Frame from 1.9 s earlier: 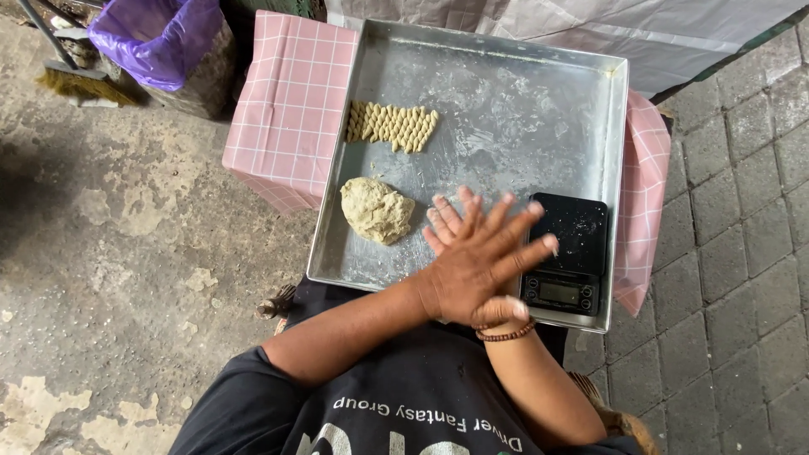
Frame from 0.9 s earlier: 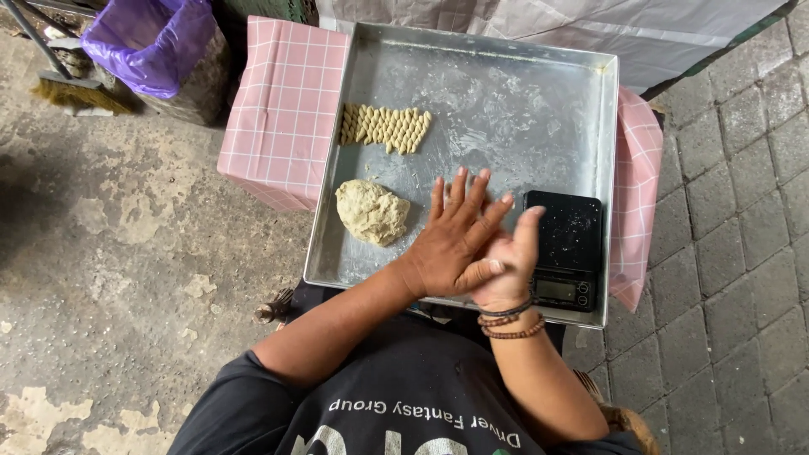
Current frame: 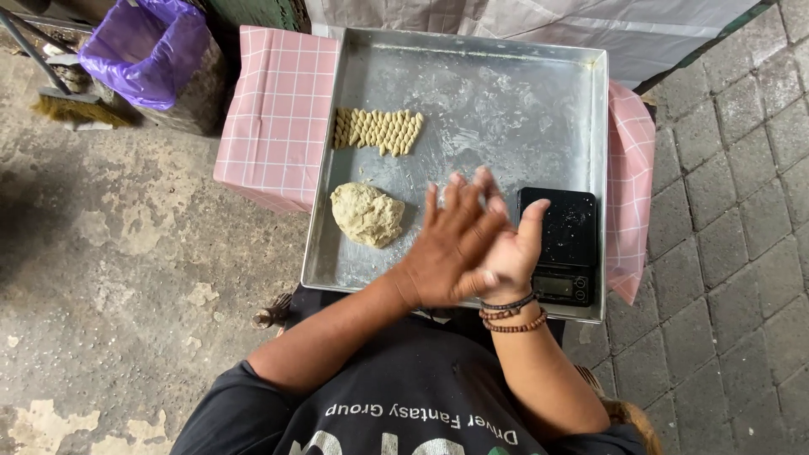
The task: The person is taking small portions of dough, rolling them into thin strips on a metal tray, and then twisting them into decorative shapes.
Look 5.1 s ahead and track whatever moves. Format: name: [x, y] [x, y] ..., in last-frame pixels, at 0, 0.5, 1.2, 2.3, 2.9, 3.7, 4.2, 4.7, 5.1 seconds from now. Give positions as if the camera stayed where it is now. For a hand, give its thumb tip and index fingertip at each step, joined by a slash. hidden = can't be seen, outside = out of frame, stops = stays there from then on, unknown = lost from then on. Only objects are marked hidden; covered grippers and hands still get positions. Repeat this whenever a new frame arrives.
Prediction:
left hand: [501, 280]/[507, 203] [511, 333]/[538, 240] [517, 357]/[559, 264] [522, 358]/[563, 259] [509, 303]/[523, 201] [517, 320]/[538, 223] [526, 342]/[561, 243] [501, 264]/[512, 169] [510, 269]/[518, 173]
right hand: [547, 201]/[482, 170] [555, 208]/[493, 160] [539, 232]/[493, 165] [569, 220]/[492, 159] [576, 223]/[503, 162] [576, 213]/[508, 160] [562, 214]/[493, 165] [525, 215]/[455, 175] [563, 215]/[485, 163]

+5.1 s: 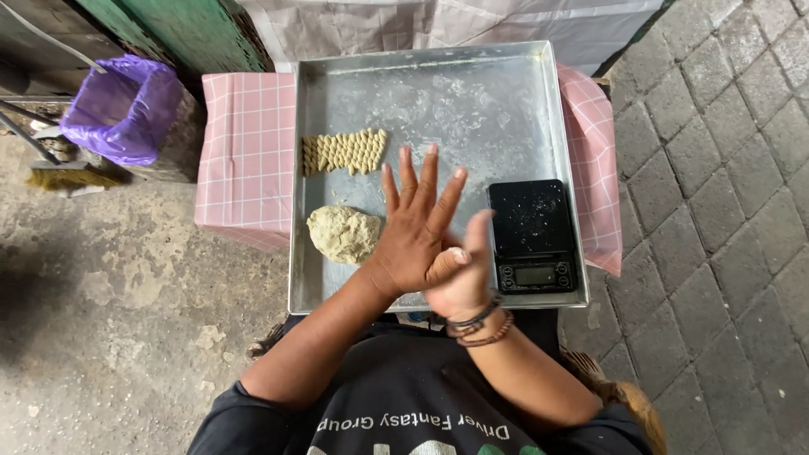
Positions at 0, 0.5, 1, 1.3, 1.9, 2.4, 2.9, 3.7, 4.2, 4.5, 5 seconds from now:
left hand: [474, 265]/[465, 172] [483, 299]/[484, 210] [490, 331]/[505, 229] [481, 315]/[492, 219] [466, 271]/[462, 178] [476, 297]/[475, 204] [495, 335]/[511, 234] [478, 303]/[485, 200] [465, 263]/[452, 179] [468, 270]/[461, 181] [464, 262]/[450, 180]
right hand: [514, 205]/[434, 167] [523, 203]/[455, 166] [520, 207]/[448, 165] [522, 198]/[450, 155] [481, 207]/[413, 179] [515, 205]/[433, 166] [522, 202]/[449, 160] [500, 204]/[428, 167] [502, 202]/[426, 167] [465, 199]/[406, 172] [514, 202]/[435, 164]

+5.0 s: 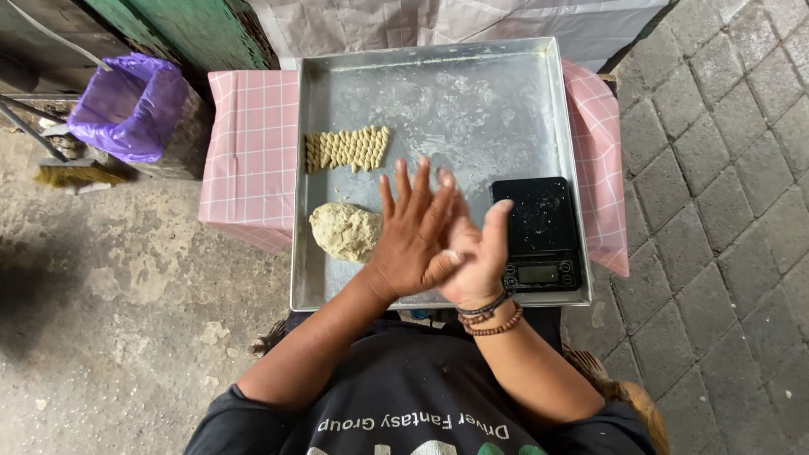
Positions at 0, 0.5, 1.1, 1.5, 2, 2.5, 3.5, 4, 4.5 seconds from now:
left hand: [466, 261]/[452, 179] [490, 310]/[493, 217] [473, 273]/[472, 181] [477, 295]/[482, 196] [468, 261]/[454, 180] [484, 297]/[476, 206] [473, 276]/[468, 185] [474, 268]/[462, 186] [486, 296]/[479, 206]
right hand: [516, 201]/[437, 162] [514, 198]/[447, 163] [501, 204]/[430, 171] [503, 203]/[429, 174] [500, 205]/[427, 172] [517, 197]/[449, 162] [510, 198]/[434, 167] [506, 195]/[430, 166] [521, 195]/[447, 167]

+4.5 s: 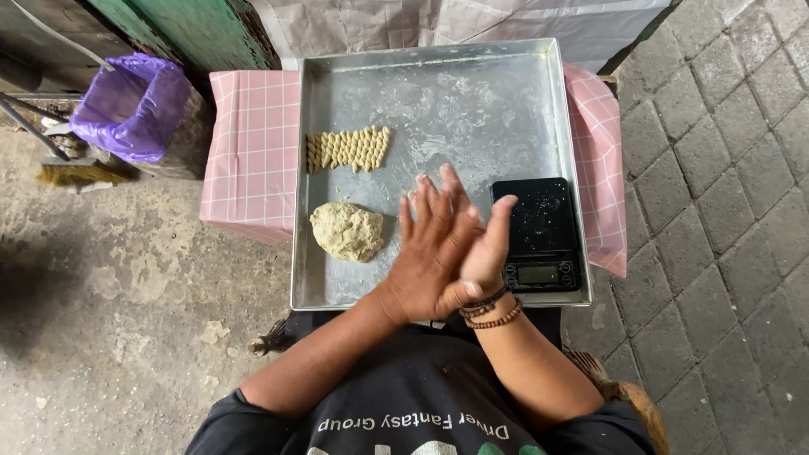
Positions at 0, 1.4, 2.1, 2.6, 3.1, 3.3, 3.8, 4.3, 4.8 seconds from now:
left hand: [484, 295]/[477, 205] [475, 264]/[463, 179] [492, 299]/[491, 206] [471, 264]/[456, 183] [468, 268]/[455, 177] [488, 304]/[490, 207] [470, 272]/[463, 180] [427, 223]/[420, 140] [407, 230]/[406, 134]
right hand: [518, 194]/[445, 166] [477, 200]/[411, 174] [502, 199]/[436, 167] [459, 199]/[403, 176] [498, 201]/[429, 163] [505, 201]/[439, 168] [485, 215]/[422, 183] [469, 218]/[400, 194] [464, 257]/[407, 224]

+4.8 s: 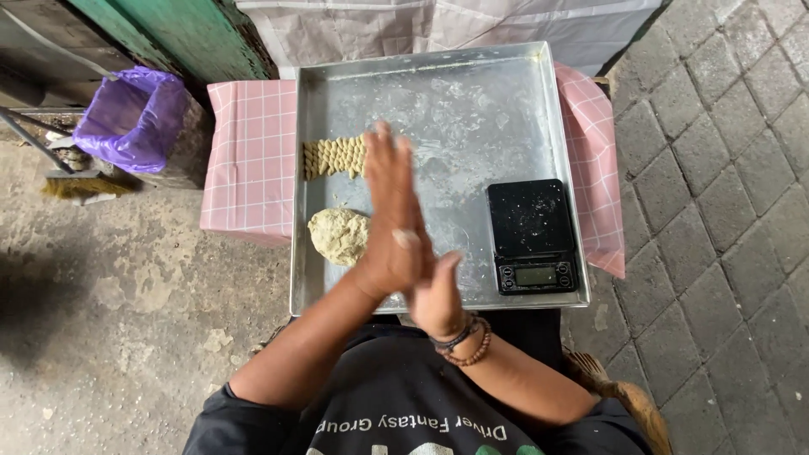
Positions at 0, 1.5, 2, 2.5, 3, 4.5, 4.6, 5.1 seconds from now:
left hand: [402, 232]/[400, 137] [467, 326]/[461, 230] [450, 304]/[445, 200] [468, 274]/[416, 172] [396, 254]/[391, 149] [452, 331]/[455, 231] [434, 298]/[434, 201] [396, 257]/[400, 155]
right hand: [461, 258]/[404, 226] [532, 230]/[494, 168] [502, 242]/[452, 180] [501, 249]/[456, 180] [449, 281]/[409, 211] [509, 214]/[473, 163] [461, 219]/[421, 174] [477, 262]/[436, 191]

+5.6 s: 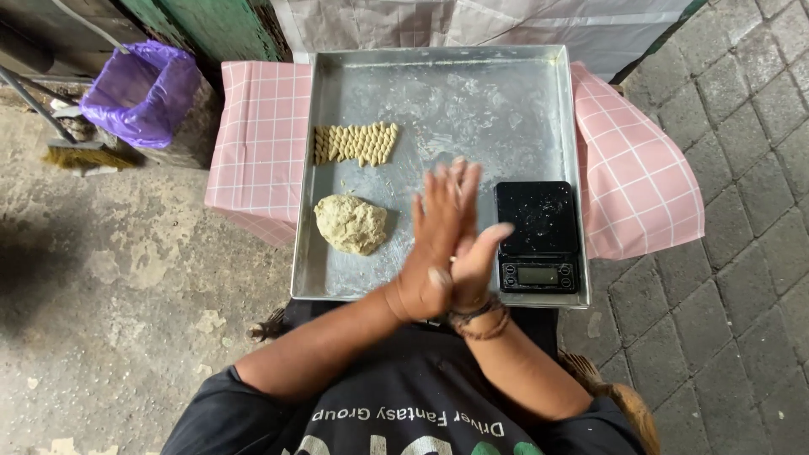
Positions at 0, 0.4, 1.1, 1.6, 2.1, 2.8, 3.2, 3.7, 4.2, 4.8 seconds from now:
small piece of dough: hidden hidden hidden hidden hidden hidden hidden [460, 253] [444, 246] [464, 248]
left hand: [426, 258]/[439, 171] [447, 278]/[456, 185] [443, 296]/[456, 193] [462, 294]/[459, 192] [482, 279]/[455, 178] [451, 286]/[452, 204] [451, 283]/[441, 197] [455, 264]/[434, 178] [447, 232]/[415, 145] [443, 270]/[453, 186]
right hand: [515, 230]/[474, 162] [519, 216]/[481, 157] [495, 233]/[456, 161] [525, 214]/[492, 157] [525, 219]/[497, 158] [525, 219]/[502, 155] [525, 215]/[506, 152] [516, 228]/[499, 152] [508, 222]/[497, 154] [497, 216]/[483, 150]

